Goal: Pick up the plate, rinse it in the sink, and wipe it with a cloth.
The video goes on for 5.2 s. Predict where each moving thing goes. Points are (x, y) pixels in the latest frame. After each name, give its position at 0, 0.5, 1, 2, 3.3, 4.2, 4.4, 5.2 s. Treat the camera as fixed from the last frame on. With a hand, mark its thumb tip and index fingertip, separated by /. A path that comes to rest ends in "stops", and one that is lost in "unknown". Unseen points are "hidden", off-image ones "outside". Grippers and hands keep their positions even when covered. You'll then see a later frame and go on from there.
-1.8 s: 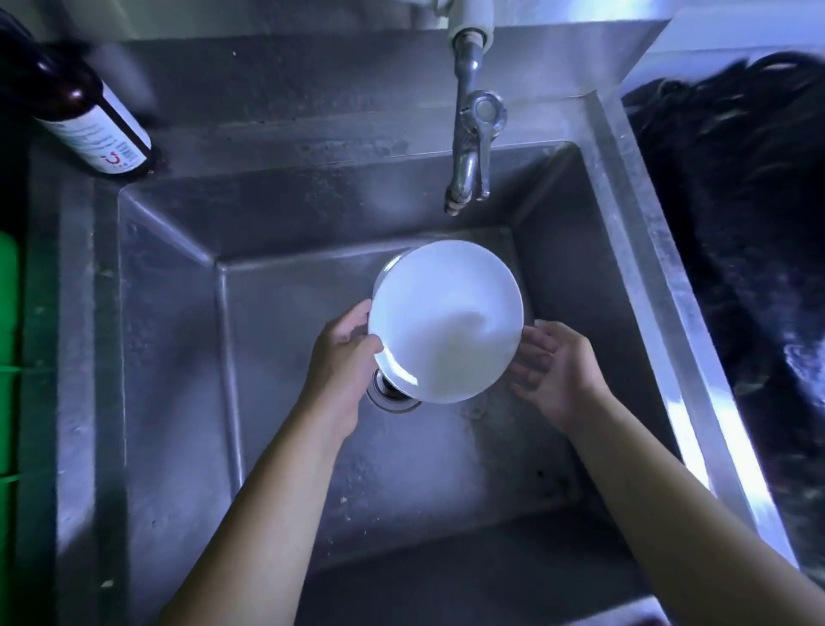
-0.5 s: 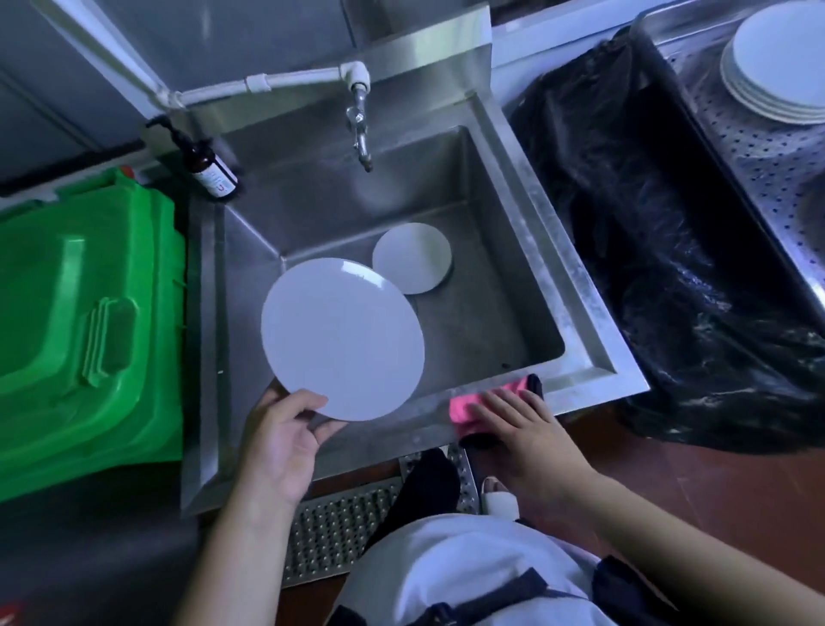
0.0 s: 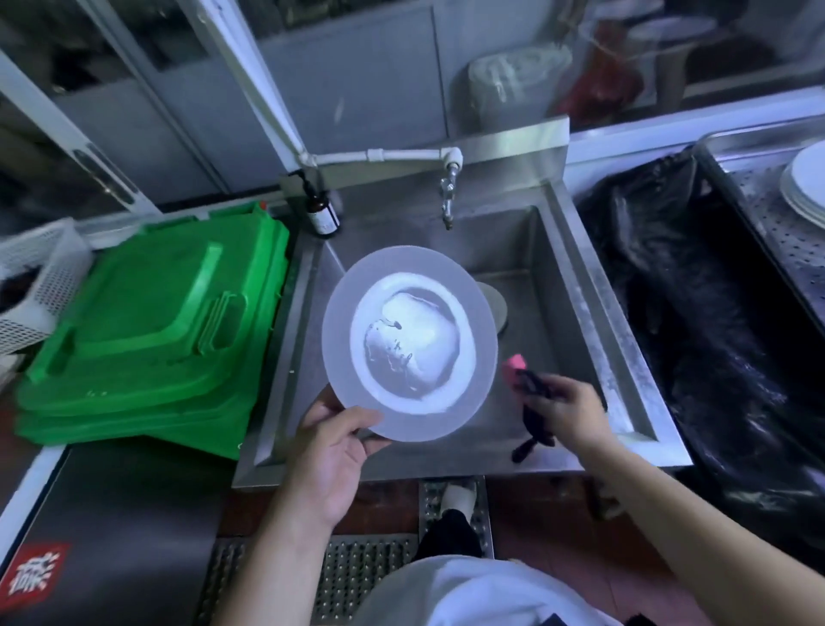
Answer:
white round plate: (410, 343) (435, 336) (442, 272) (292, 241) (243, 237) (356, 279) (406, 305) (449, 351)
pink cloth with black trim: (528, 394) (547, 345) (433, 205) (365, 255) (322, 164) (434, 311) (397, 343) (542, 352)
left hand: (385, 421)/(382, 383) (394, 413)/(383, 336) (398, 335)/(408, 244) (257, 293)/(279, 250) (205, 294)/(226, 237) (318, 306)/(337, 265) (361, 334)/(387, 311) (380, 327)/(357, 290)
right hand: (524, 402)/(518, 394) (540, 354)/(538, 340) (433, 224)/(426, 197) (392, 258)/(339, 231) (332, 190)/(301, 163) (461, 337)/(425, 299) (396, 396)/(385, 339) (512, 365)/(502, 338)

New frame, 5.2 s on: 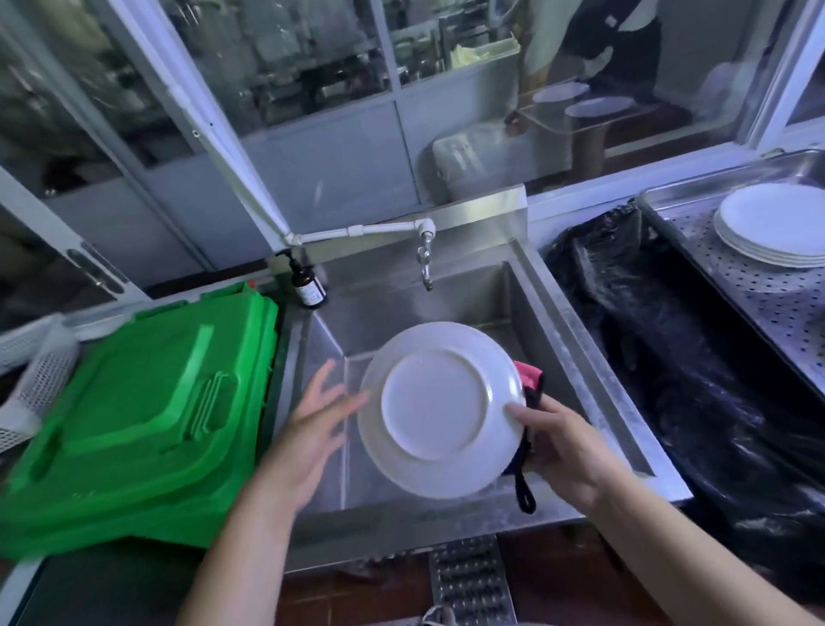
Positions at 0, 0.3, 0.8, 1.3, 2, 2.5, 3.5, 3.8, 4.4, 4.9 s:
white round plate: (441, 409) (439, 438) (481, 463) (457, 417) (460, 431) (451, 434) (443, 441) (449, 436) (393, 371) (378, 412)
pink cloth with black trim: (527, 400) (538, 416) (550, 426) (411, 371) (502, 491) (559, 370) (535, 380) (443, 386) (467, 401) (468, 488)
left hand: (373, 393)/(348, 360) (380, 473)/(380, 405) (449, 507)/(454, 417) (442, 457)/(438, 387) (408, 459)/(406, 394) (409, 455)/(402, 400) (366, 445)/(384, 404) (364, 442)/(375, 398) (369, 389)/(362, 352) (345, 418)/(350, 398)
right hand: (501, 416)/(489, 391) (517, 443)/(499, 420) (552, 426)/(542, 428) (472, 401)/(403, 383) (561, 513)/(499, 534) (567, 396)/(543, 352) (574, 399)/(519, 384) (498, 374)/(442, 363) (490, 450)/(458, 397) (478, 509)/(458, 481)

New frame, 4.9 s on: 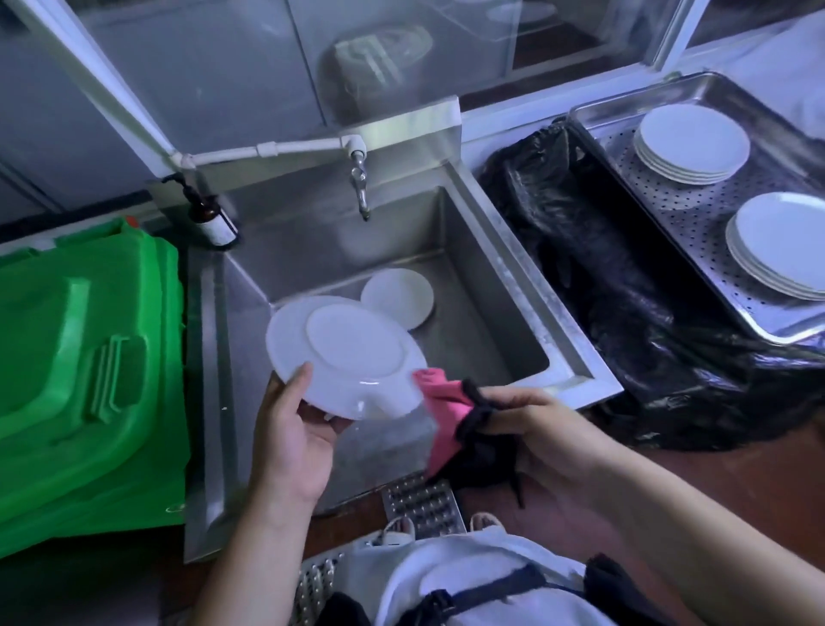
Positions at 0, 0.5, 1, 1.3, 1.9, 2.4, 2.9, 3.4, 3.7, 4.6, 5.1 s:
white round plate: (347, 358) (347, 382) (407, 398) (484, 393) (627, 420) (734, 434) (749, 311) (728, 200) (680, 155) (663, 153) (668, 136)
pink cloth with black trim: (455, 419) (499, 423) (511, 419) stops
left hand: (311, 369)/(310, 346) (305, 384)/(305, 358) (348, 385)/(362, 380) (391, 357)/(416, 370) (599, 427)/(614, 388) (721, 412)/(718, 380) (743, 264)/(735, 255) (716, 160)/(723, 146) (693, 129)/(701, 119) (691, 130)/(675, 126) (741, 254)/(681, 217)
right hand: (479, 440)/(453, 416) (497, 455)/(477, 413) (424, 431)/(415, 406) (528, 400)/(523, 384) (702, 490)/(690, 466) outside outside outside (783, 89)/(775, 102) (755, 102)/(740, 113) (806, 219)/(750, 188)

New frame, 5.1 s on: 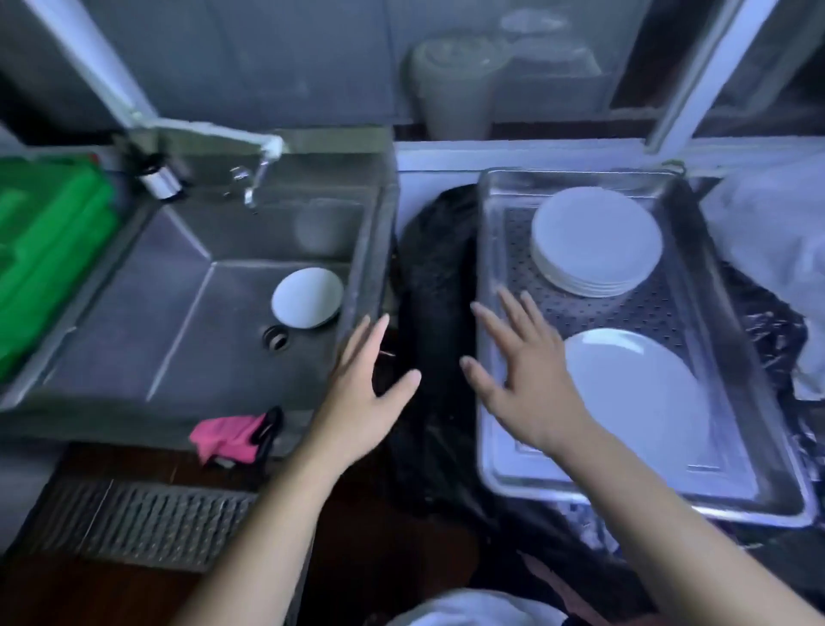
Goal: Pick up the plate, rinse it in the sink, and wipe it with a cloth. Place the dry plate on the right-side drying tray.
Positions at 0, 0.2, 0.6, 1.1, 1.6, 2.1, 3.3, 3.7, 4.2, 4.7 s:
white round plate: (307, 297) (307, 297) (307, 297) (307, 297) (307, 297) (307, 291) (227, 257) (186, 273) (129, 339) (100, 311)
left hand: (415, 371)/(385, 310) (282, 523)/(253, 458) (178, 550)/(148, 497) (155, 397)/(145, 365) (239, 316)/(238, 305) (281, 283)/(286, 288) (168, 264)/(177, 258) (120, 312)/(142, 287) (86, 375)/(96, 351) (39, 350)/(60, 314)
right hand: (467, 360)/(474, 307) (320, 517)/(343, 439) (244, 521)/(261, 459) (243, 359)/(263, 339) (303, 317)/(310, 316) (323, 278)/(327, 294) (267, 263)/(261, 259) (240, 263)/(247, 271) (214, 482)/(218, 441) (223, 437)/(231, 431)

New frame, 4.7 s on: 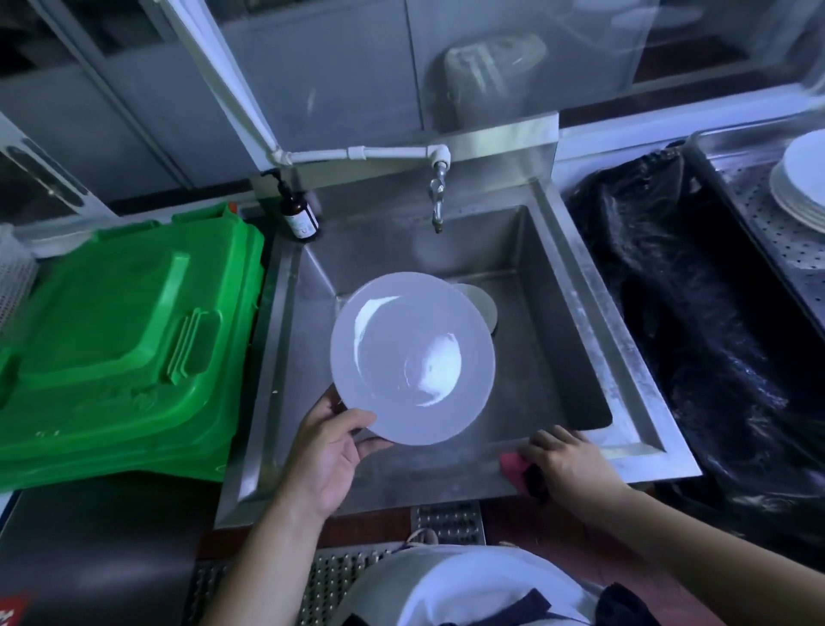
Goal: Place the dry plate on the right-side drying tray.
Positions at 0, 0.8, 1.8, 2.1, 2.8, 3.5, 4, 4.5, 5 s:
white round plate: (412, 358) (341, 282) (289, 272) (232, 259) (267, 278) (214, 237) (272, 271) (327, 308) (353, 326)
pink cloth with black trim: (523, 472) (394, 220) (407, 265) (319, 182) (334, 317) (360, 264) (341, 380) (335, 290) (368, 415)
left hand: (377, 415)/(369, 370) (305, 343)/(316, 249) (227, 317)/(261, 238) (168, 305)/(202, 217) (215, 332)/(235, 241) (178, 305)/(186, 222) (236, 327)/(238, 252) (292, 361)/(296, 270) (309, 374)/(325, 316)
right hand: (546, 478)/(532, 470) (385, 219)/(361, 181) (374, 226)/(333, 218) (282, 225)/(262, 182) (309, 304)/(249, 282) (320, 282)/(315, 237) (302, 351)/(289, 326) (310, 327)/(303, 261) (382, 437)/(349, 396)

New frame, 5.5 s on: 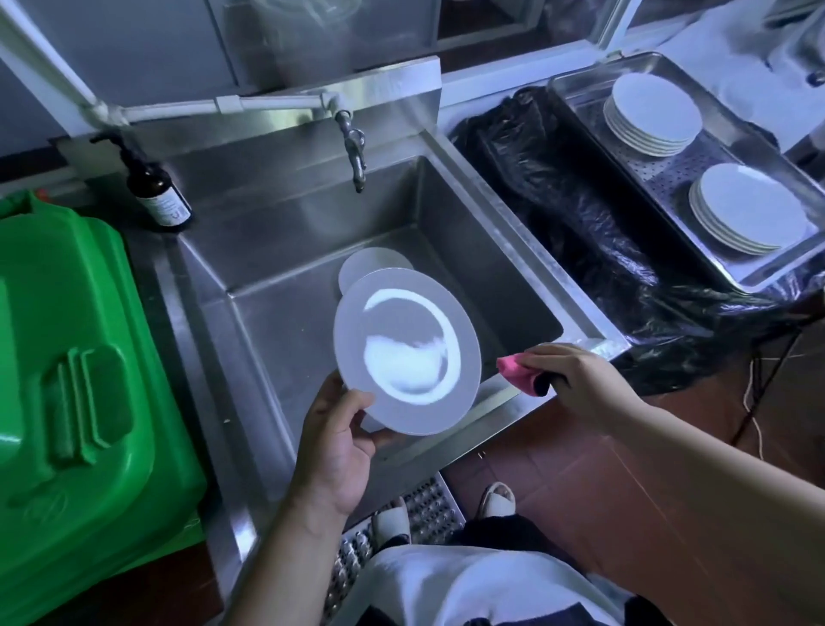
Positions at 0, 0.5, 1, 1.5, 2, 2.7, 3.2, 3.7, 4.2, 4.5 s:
white round plate: (407, 351) (408, 354) (468, 361) (511, 285) (501, 248) (421, 282) (342, 326) (403, 288) (439, 246) (521, 214)
pink cloth with black trim: (525, 373) (522, 345) (500, 379) (616, 308) (620, 264) (471, 203) (302, 289) (393, 349) (539, 201) (503, 151)
left hand: (375, 394)/(373, 353) (363, 394)/(353, 343) (428, 376)/(435, 361) (394, 260)/(392, 228) (430, 262)/(445, 203) (408, 344)/(418, 250) (352, 346)/(340, 275) (365, 323)/(373, 267) (413, 297)/(395, 220) (529, 272)/(503, 192)
right hand: (564, 383)/(517, 361) (556, 363)/(524, 330) (509, 418)/(487, 375) (571, 298)/(564, 279) (606, 245)/(535, 226) (473, 211)/(440, 167) (362, 322)/(289, 286) (461, 371)/(382, 370) (554, 235)/(544, 189) (539, 215)/(485, 150)

